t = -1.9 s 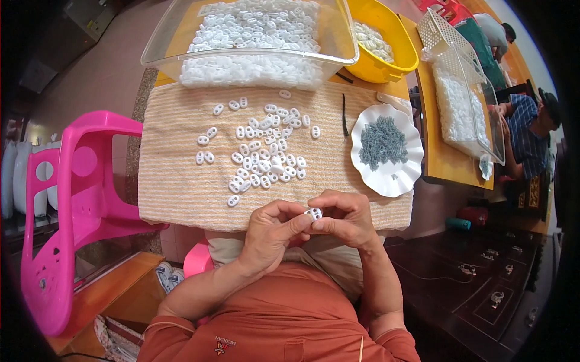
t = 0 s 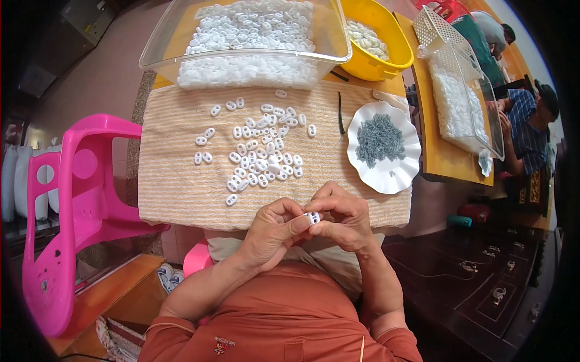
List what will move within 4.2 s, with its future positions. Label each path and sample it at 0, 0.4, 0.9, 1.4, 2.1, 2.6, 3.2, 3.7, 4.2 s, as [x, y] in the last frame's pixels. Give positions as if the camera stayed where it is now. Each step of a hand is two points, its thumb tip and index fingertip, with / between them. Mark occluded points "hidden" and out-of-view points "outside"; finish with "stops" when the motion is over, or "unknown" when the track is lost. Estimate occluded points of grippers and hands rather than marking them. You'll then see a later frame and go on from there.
white oval cord lock shell: [314, 217] [311, 223] [313, 217] [343, 180] hidden hidden hidden hidden hidden
left hand: [303, 219]/[302, 213] [303, 222]/[299, 220] [304, 218]/[303, 216] [297, 209]/[301, 211] [303, 212]/[305, 211] [307, 214]/[308, 212] [306, 214]/[307, 212] [291, 203]/[297, 201] [296, 209]/[300, 208]
right hand: [310, 232]/[307, 209] [305, 238]/[304, 214] [308, 232]/[308, 209] [339, 187]/[343, 169] [367, 90]/[368, 81] [304, 141]/[298, 130] [291, 136]/[293, 130] [309, 202]/[307, 194] [307, 219]/[312, 208]

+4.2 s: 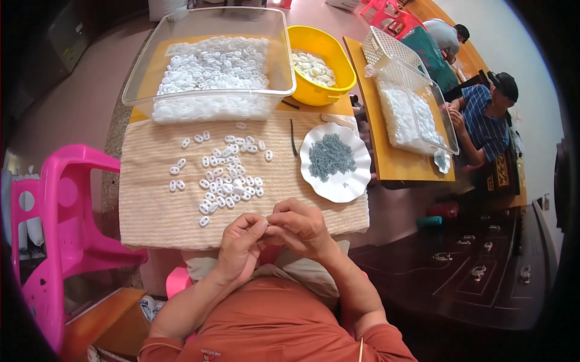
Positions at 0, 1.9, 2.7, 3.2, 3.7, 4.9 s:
small white cord lock plunger: [267, 221] [278, 229] [274, 226] stops
left hand: [260, 223]/[264, 223] [271, 231]/[274, 223] stops
right hand: [271, 231]/[274, 221] [354, 180]/[351, 173] [288, 223]/[285, 221] [282, 226]/[282, 223] [282, 225]/[282, 223] [281, 223]/[277, 223]

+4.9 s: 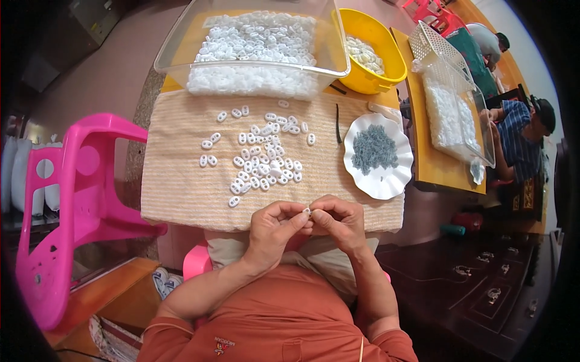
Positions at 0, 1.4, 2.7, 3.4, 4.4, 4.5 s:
white oval cord lock shell: [311, 138] hidden [316, 200] [313, 204] [308, 207] [308, 207]
small white cord lock plunger: [306, 212] [296, 203] [300, 207] stops
small metal spring: [310, 208] [301, 201] [304, 205] [306, 207] hidden hidden
left hand: [303, 216]/[304, 208] [293, 208]/[292, 200] [295, 209]/[296, 203] [297, 210]/[297, 203] stops
right hand: [315, 213]/[311, 211] [323, 166]/[315, 160] [317, 210]/[315, 192] [316, 213]/[311, 197] stops

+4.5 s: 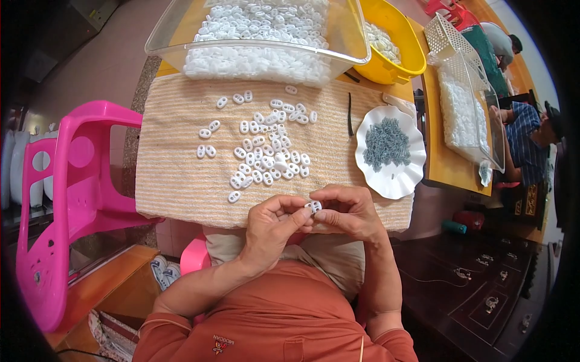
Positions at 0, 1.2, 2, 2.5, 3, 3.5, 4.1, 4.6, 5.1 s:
white oval cord lock shell: [315, 206] [317, 208] [317, 212] [317, 216] [314, 221] [315, 219] [320, 208] hidden hidden
left hand: [305, 211]/[306, 203] [305, 213]/[307, 205] [308, 215]/[309, 207] [309, 218]/[306, 213] [307, 222]/[304, 220] [308, 221]/[304, 219] [306, 216]/[310, 208] [313, 218]/[320, 209] [314, 219]/[319, 211]
right hand: [318, 215]/[313, 195] [321, 216]/[313, 199] [318, 221]/[312, 203] [316, 229]/[313, 208] [313, 231]/[310, 212] [313, 230]/[312, 210] [323, 212]/[326, 201] [420, 66]/[423, 56] [325, 132]/[323, 119]

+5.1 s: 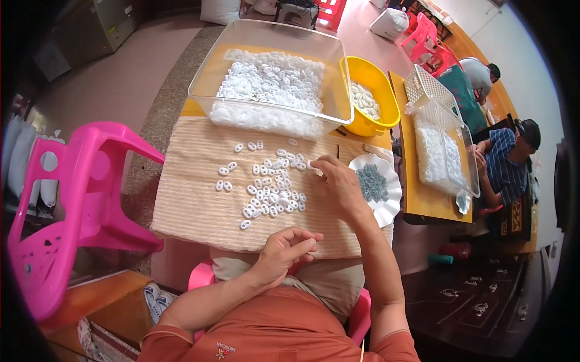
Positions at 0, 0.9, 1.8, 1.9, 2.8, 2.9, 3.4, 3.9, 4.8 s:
right hand: [318, 176]/[316, 166] [294, 190]/[293, 184] [288, 178]/[292, 178] [288, 178]/[292, 178] [307, 236]/[309, 226] [308, 239]/[310, 227] [341, 227]/[342, 220] [378, 210]/[379, 202] [376, 212]/[377, 210]

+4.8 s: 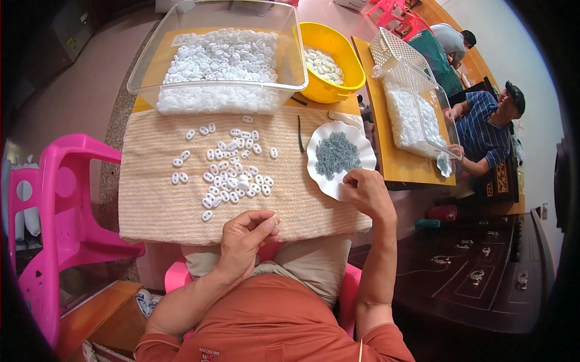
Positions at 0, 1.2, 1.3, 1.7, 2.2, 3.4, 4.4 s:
right hand: [351, 184]/[351, 181] [292, 228]/[287, 221] [291, 228]/[287, 223] [292, 226]/[290, 220] [293, 229]/[295, 222] [290, 227]/[286, 217] [289, 228]/[291, 219]

